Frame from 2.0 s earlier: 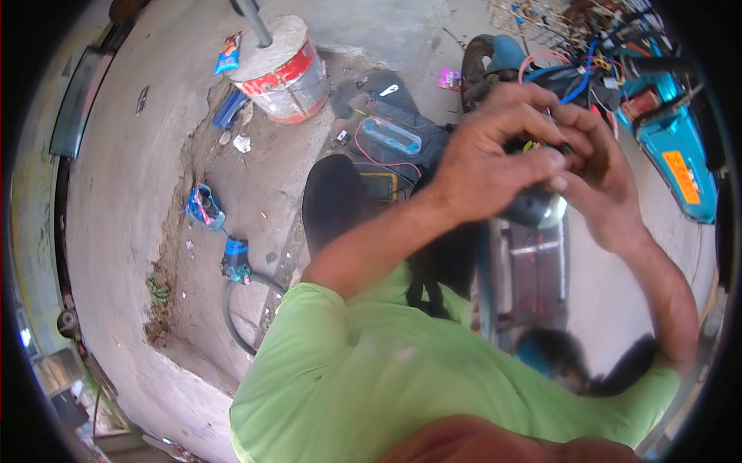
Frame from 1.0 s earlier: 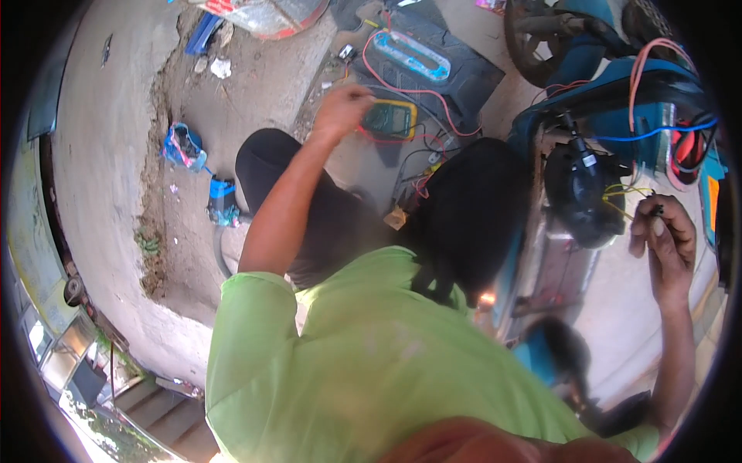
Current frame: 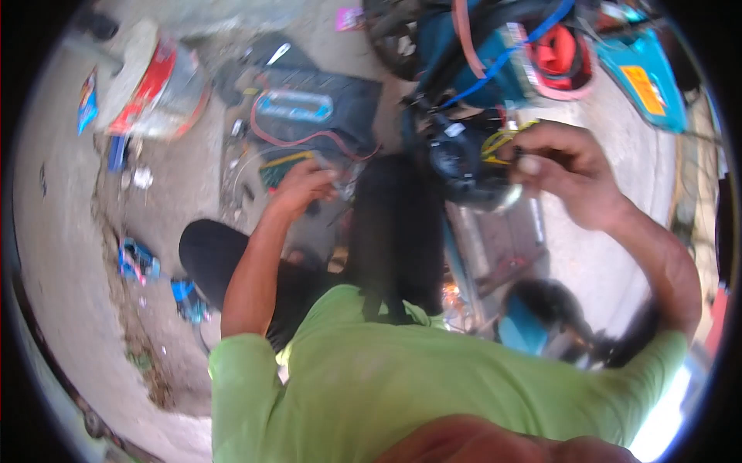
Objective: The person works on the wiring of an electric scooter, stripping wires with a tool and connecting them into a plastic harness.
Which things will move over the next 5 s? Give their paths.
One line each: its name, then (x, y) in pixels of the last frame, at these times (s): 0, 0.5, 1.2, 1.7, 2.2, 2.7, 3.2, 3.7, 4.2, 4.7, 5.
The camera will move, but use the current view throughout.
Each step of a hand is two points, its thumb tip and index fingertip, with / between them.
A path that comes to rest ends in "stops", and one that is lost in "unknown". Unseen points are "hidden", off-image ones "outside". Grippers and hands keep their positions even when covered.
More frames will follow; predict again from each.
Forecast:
black headlight unit with yellow wires: (473, 160) (459, 169) (469, 170) (464, 172) (463, 166) (466, 164) (465, 183) (546, 253) (592, 250) (636, 229) (659, 269)
grey soldering iron: (336, 185) (387, 144) (401, 164) (406, 159) (404, 162) (408, 161) (346, 163) (330, 189) hidden hidden hidden
left hand: (334, 171)/(334, 172) (368, 149)/(384, 122) (390, 171)/(396, 144) (399, 170)/(407, 141) (405, 172)/(404, 150) (408, 172)/(409, 146) (327, 144)/(339, 149) (328, 169)/(327, 178) outside unknown
right hand: (525, 165)/(509, 146) (502, 182)/(485, 166) (499, 176)/(490, 170) (496, 183)/(483, 169) (498, 173)/(486, 159) (497, 170)/(489, 166) (502, 210)/(489, 193) (579, 261)/(565, 245) (634, 192)/(613, 174) (685, 152)/(657, 117) (714, 199)/(693, 155)

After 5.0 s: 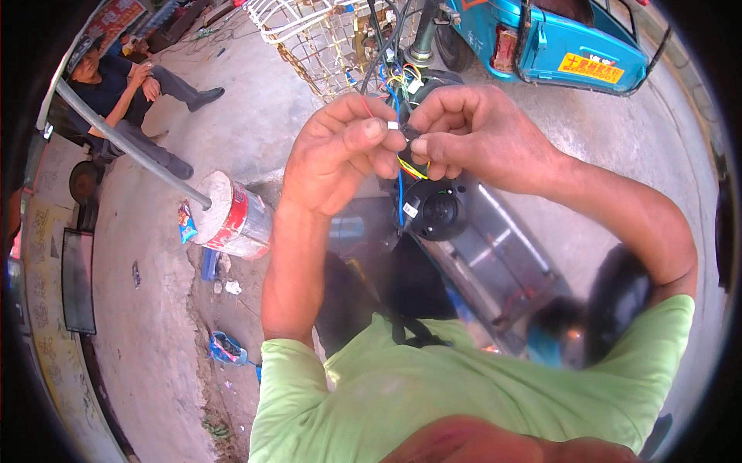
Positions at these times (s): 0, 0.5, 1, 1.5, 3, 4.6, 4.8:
black headlight unit with yellow wires: (438, 208) (443, 218) (438, 224) (432, 227) (433, 236) stops
black cable with small white plug: (390, 124) (395, 141) (395, 149) (387, 151) (393, 172) (394, 147) (393, 155)
left hand: (368, 123)/(387, 111) (378, 144)/(391, 125) (383, 151)/(389, 135) (375, 152)/(385, 139) (383, 178)/(382, 159) (252, 71)/(185, 36) outside
right hand: (417, 147)/(416, 140) (417, 157)/(418, 158) (418, 163)/(414, 165) (411, 164)/(408, 169) (410, 181)/(417, 190) (411, 161)/(415, 173) (408, 165)/(412, 177)

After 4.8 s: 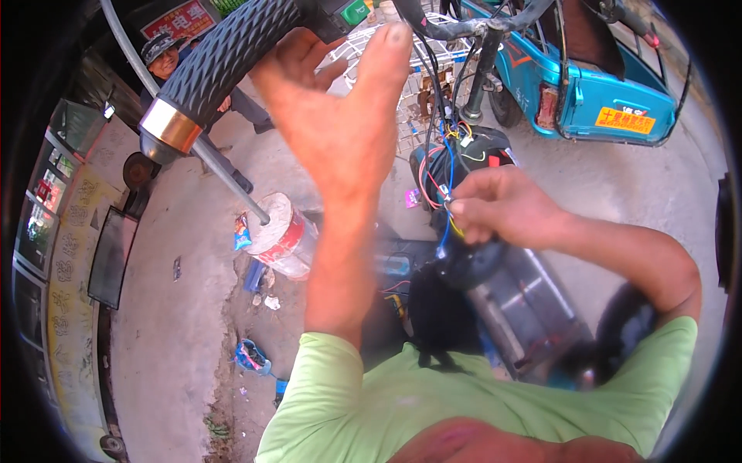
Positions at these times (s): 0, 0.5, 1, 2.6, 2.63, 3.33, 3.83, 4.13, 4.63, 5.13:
black cable with small white plug: (445, 194) (448, 196) hidden (443, 203) (445, 202) (447, 201) (448, 202) (446, 201) (455, 195) (463, 190)
left hand: (376, 33)/(297, 16) (346, 7)/outside (346, 8)/(282, 9) (354, 16)/(287, 2) (354, 13)/outside (347, 15)/(266, 7) (345, 6)/outside (349, 9)/outside (432, 270)/(422, 227) (424, 244)/(429, 241)

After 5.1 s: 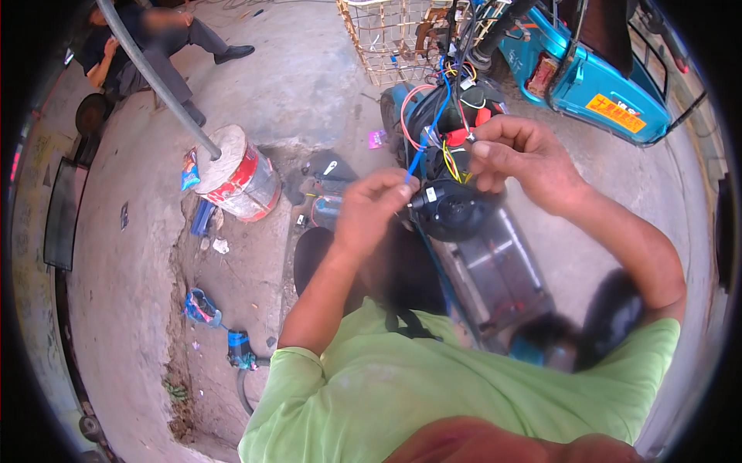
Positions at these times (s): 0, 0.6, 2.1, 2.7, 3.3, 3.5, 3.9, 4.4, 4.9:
black headlight unit with yellow wires: (456, 208) (467, 206) (478, 188) (466, 166) (509, 151) (523, 152) (532, 85) (294, 23) (236, 48)
black cable with small white plug: (470, 135) (488, 119) (494, 105) hidden hidden hidden hidden (329, 89) (329, 89)
left hand: (405, 191)/(411, 189) (385, 174)/(394, 173) (399, 123)/(406, 121) (405, 97)/(410, 98) (391, 104)/(399, 108) (424, 125)/(427, 131) (412, 129)/(379, 96) (320, 69)/(245, 15) (230, 68)/(224, 61)
right hand: (475, 148)/(470, 152) (494, 130)/(483, 139) (503, 122)/(489, 118) (474, 202)/(456, 123) (527, 146)/(496, 74) (565, 103)/(506, 58) (594, 6)/(554, 3) outside (453, 79)/(442, 41)

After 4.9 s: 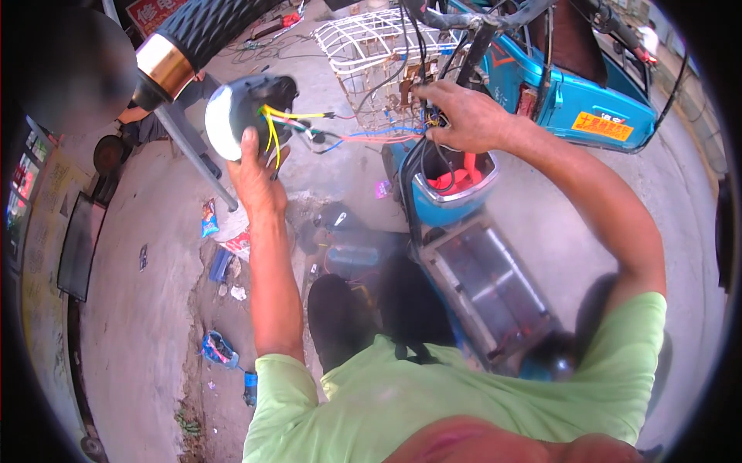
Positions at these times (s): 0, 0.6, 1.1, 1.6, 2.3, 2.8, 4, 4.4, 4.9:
black headlight unit with yellow wires: (249, 116) (273, 194) (282, 197) (276, 199) (276, 197) (282, 192) (291, 188) (289, 191) (309, 192)
wiring harness with white connectors: (434, 118) (432, 117) (421, 120) (445, 107) (447, 109) (438, 108) (548, 110) (556, 109) (540, 142)
left hand: (246, 134)/(239, 126) (271, 212)/(270, 200) (284, 218)/(286, 205) (275, 218)/(279, 206) (273, 219)/(276, 208) (276, 213)/(284, 202) (282, 212)/(292, 203) (279, 215)/(289, 203) (291, 210)/(307, 201)
right hand: (429, 130)/(417, 96) (443, 124)/(449, 107) (426, 129)/(426, 109) (462, 117)/(463, 112) (463, 133)/(466, 112) (444, 118)/(452, 105) (570, 115)/(540, 98) (575, 105)/(547, 94) (558, 141)/(525, 140)

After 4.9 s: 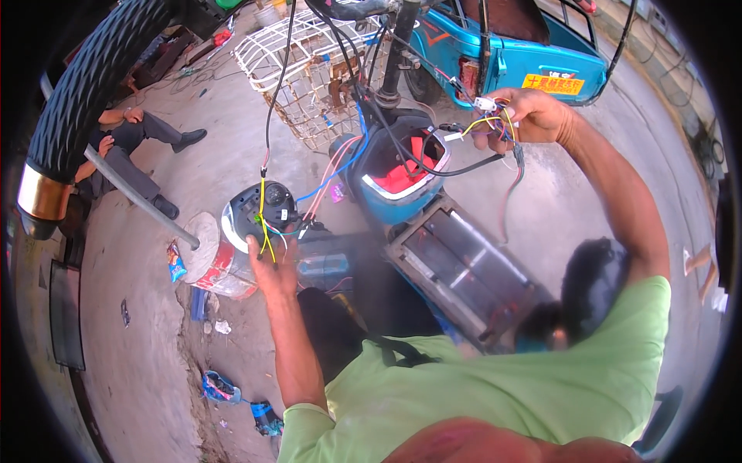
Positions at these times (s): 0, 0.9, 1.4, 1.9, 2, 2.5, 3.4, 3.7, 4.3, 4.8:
black headlight unit with yellow wires: (261, 216) (310, 197) (300, 209) stops
wiring harness with white connectors: (492, 119) (496, 112) (485, 122) (479, 119) (478, 120) (460, 119) (454, 97) (459, 81) (448, 83) (442, 73)
left hand: (247, 238)/(263, 224) (290, 222)/(309, 219) (371, 138)/(372, 124) (273, 137)/(283, 121) (272, 138)/(282, 121) (351, 138)/(348, 124) (409, 104)/(401, 99) (401, 99)/(394, 93) (395, 84)/(386, 85) (386, 79)/(378, 90)
right hand: (511, 115)/(474, 119) (498, 93)/(483, 115) (491, 104)/(475, 126) (481, 113)/(459, 116) (483, 122)/(459, 117) (453, 129)/(444, 111) (462, 110)/(440, 93) (465, 82)/(442, 76) (460, 75)/(443, 77) (485, 47)/(476, 69)

